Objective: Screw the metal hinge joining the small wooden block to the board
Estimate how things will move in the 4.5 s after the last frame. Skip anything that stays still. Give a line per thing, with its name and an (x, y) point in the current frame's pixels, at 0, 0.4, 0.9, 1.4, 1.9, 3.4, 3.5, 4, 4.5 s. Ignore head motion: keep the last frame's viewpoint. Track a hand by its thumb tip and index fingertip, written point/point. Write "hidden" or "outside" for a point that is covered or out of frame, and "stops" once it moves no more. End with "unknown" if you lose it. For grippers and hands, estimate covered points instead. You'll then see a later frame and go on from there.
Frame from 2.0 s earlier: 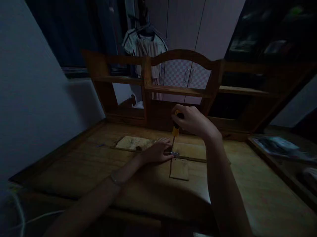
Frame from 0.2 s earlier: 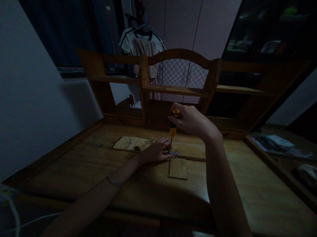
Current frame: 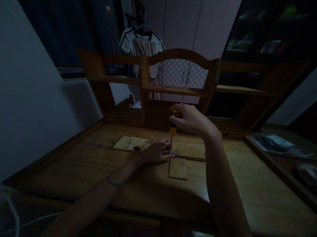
left hand: (174, 157)/(171, 150) (173, 157)/(171, 149) (173, 157)/(171, 149) (173, 156)/(171, 150) (172, 155)/(171, 149) (166, 146)/(166, 148) stops
right hand: (171, 116)/(170, 112) (172, 114)/(172, 107) (172, 112)/(171, 109) (172, 111)/(171, 113) (173, 113)/(173, 115) (177, 115)/(173, 111) (178, 116)/(174, 110) (178, 116)/(176, 110) (177, 114)/(176, 110)

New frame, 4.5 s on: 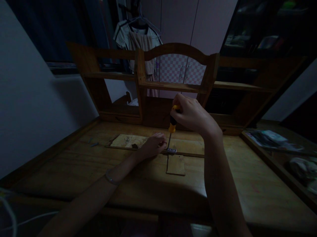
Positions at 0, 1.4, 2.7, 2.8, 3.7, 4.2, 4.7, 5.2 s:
left hand: (165, 144)/(164, 146) (170, 152)/(168, 147) (171, 154)/(168, 147) (171, 154)/(169, 147) (168, 157)/(168, 140) stops
right hand: (174, 110)/(174, 106) (178, 111)/(174, 108) (175, 112)/(173, 109) (172, 112)/(174, 111) (174, 113)/(170, 107) (170, 112)/(177, 112) (170, 116)/(168, 109) (169, 114)/(173, 112)

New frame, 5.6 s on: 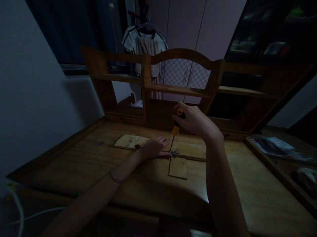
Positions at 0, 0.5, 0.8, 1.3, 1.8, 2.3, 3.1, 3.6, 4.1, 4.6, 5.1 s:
left hand: (172, 157)/(170, 143) (173, 158)/(171, 144) (172, 158)/(172, 143) (172, 159)/(172, 144) (172, 159)/(172, 144) (173, 157)/(174, 148) stops
right hand: (176, 116)/(175, 111) (177, 118)/(174, 112) (175, 117)/(177, 113) (175, 118)/(174, 110) (173, 118)/(175, 113) (175, 120)/(174, 112) (173, 118)/(177, 116) stops

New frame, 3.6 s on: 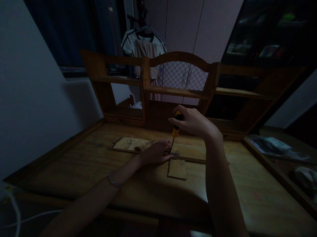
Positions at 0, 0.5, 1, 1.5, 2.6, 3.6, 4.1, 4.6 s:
yellow and black screwdriver: (175, 132) (175, 132) (176, 132) (176, 132) (179, 130) (207, 118) (211, 119) (202, 121)
left hand: (173, 157)/(172, 151) (172, 156)/(172, 151) (173, 156)/(172, 151) (173, 156)/(172, 151) (173, 156)/(172, 152) (116, 137)/(117, 134) (101, 143)/(100, 142) (172, 138)/(172, 136)
right hand: (173, 119)/(175, 115) (173, 119)/(178, 117) (173, 119)/(175, 115) (174, 119)/(175, 117) (180, 114)/(180, 114) (212, 98)/(217, 88) (215, 99)/(221, 89) (202, 102)/(206, 96)

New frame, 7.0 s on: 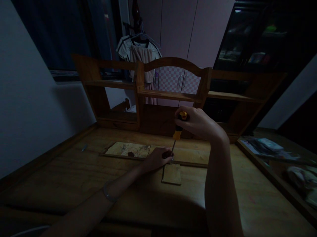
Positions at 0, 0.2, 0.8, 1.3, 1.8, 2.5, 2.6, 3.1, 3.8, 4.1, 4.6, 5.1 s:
left hand: (172, 158)/(174, 156) (172, 158)/(173, 156) (171, 158)/(174, 156) (172, 158)/(174, 156) (173, 158)/(174, 156) (174, 160)/(174, 156) (174, 164)/(174, 153) (171, 167)/(171, 148) (171, 165)/(172, 149) stops
right hand: (178, 121)/(176, 118) (180, 120)/(178, 118) (181, 121)/(180, 118) (178, 120)/(179, 117) (176, 121)/(177, 120) (174, 121)/(177, 120) (174, 122)/(177, 120) (172, 122)/(175, 119) (172, 122)/(173, 120) (173, 119)/(178, 118) (173, 118)/(179, 117) (174, 121)/(180, 119)

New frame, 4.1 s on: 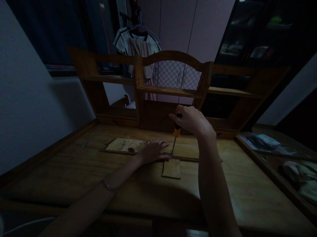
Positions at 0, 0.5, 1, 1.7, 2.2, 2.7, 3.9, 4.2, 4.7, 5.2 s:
left hand: (171, 160)/(171, 145) (170, 159)/(171, 145) (171, 159)/(171, 145) (171, 159)/(171, 144) (171, 160)/(171, 144) (171, 160)/(171, 145) (163, 159)/(172, 145) stops

